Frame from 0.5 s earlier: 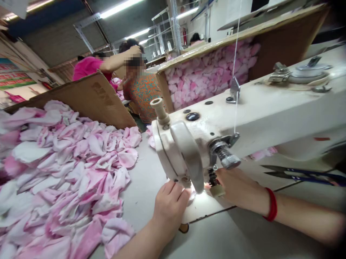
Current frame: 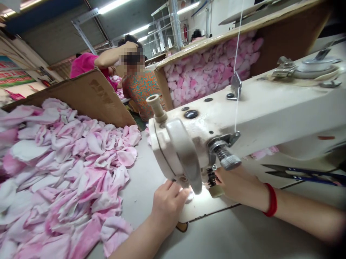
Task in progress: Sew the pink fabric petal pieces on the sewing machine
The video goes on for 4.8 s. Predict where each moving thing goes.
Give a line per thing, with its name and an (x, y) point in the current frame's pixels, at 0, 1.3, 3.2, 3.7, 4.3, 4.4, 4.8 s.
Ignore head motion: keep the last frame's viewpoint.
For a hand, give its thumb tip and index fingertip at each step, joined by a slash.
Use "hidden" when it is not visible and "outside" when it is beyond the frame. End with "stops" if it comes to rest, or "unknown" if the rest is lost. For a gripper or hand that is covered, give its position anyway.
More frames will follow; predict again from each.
pink fabric petal bundle: (189, 195) (190, 189) (188, 189) (184, 193) (180, 198) (181, 199) (187, 197)
metal tweezers: hidden hidden hidden hidden (204, 222) (192, 224) (202, 206)
left hand: (185, 190)/(190, 190) (186, 192)/(187, 191) (187, 190)/(192, 191) (187, 196)/(192, 192) (171, 192)/(181, 193) (178, 194)/(185, 195) (187, 198)/(192, 196)
right hand: (210, 176)/(213, 183) (216, 175)/(221, 184) (215, 183)/(216, 187) (213, 177)/(221, 186) (205, 206)/(189, 194) (201, 209)/(186, 199) (204, 200)/(202, 203)

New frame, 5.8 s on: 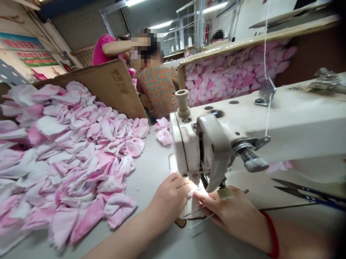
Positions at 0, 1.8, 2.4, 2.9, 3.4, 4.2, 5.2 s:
pink fabric petal bundle: (192, 191) (191, 195) (192, 194) (192, 190) (188, 185) (185, 182) (183, 179)
metal tweezers: (205, 214) hidden (199, 229) (205, 222) hidden hidden hidden
left hand: (190, 190)/(194, 191) (187, 198)/(185, 200) (187, 191)/(193, 191) (188, 190)/(192, 190) (186, 191)/(190, 194) (184, 192)/(190, 190) (192, 193)/(198, 195)

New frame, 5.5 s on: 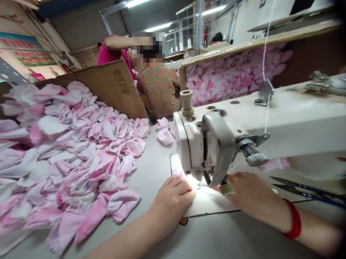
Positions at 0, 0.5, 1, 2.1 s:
pink fabric petal bundle: (181, 176) (180, 175) (178, 173) (179, 169)
left hand: (194, 197)/(199, 197) (193, 194)/(199, 191) (192, 191)/(197, 187) (189, 186)/(191, 191)
right hand: (220, 184)/(222, 190) (218, 182)/(223, 191) (217, 181)/(221, 189) (219, 176)/(225, 184)

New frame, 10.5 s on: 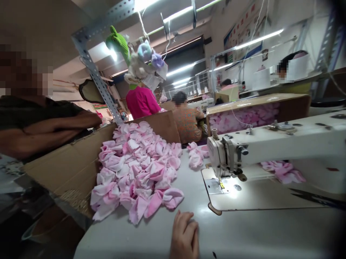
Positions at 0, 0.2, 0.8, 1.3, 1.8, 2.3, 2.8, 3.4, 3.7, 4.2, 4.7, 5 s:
metal tweezers: hidden hidden hidden (239, 201) (237, 196) (232, 208) (239, 232) (240, 232) (241, 228) stops
pink fabric petal: (174, 163) (174, 163) (179, 155) (219, 194) (222, 210) (222, 214) (226, 208) (223, 206) (222, 204) stops
pink fabric petal: (172, 198) (172, 198) (172, 198) (172, 198) (172, 198) (172, 198) (172, 198) (178, 205) (196, 203) (194, 197) (199, 203) (201, 204)
left hand: (192, 228)/(199, 227) (192, 231)/(199, 229) (181, 150)/(181, 152) (203, 202)/(202, 193) (210, 197)/(211, 189) (216, 200)/(219, 202) (224, 193)/(223, 194) (173, 193)/(177, 196) (195, 212)/(200, 205) (189, 189)/(191, 190) (196, 215)/(207, 208) (201, 212)/(210, 206)

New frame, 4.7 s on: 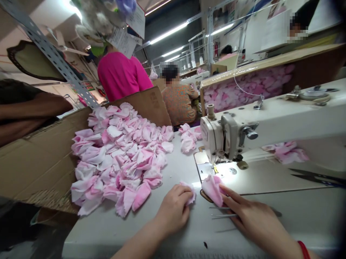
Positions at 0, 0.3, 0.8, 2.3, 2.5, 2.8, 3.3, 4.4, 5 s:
metal tweezers: (234, 214) (233, 213) hidden (235, 199) (237, 194) (231, 176) hidden (305, 160) (273, 183)
pink fabric petal: (213, 189) (212, 189) (225, 188) (217, 183) (220, 185) (219, 184) (217, 176) (216, 170) (213, 173)
pink fabric petal: (189, 193) (192, 194) (214, 176) (207, 169) (207, 168) (209, 170) (208, 164) (205, 161) (208, 164)
left hand: (186, 207)/(198, 198) (191, 204)/(201, 197) (225, 189)/(230, 192) (221, 181)/(223, 179) (220, 181)/(224, 179) (218, 184)/(223, 179) (218, 175)/(219, 176) (210, 178)/(225, 173) (242, 210)/(248, 198)

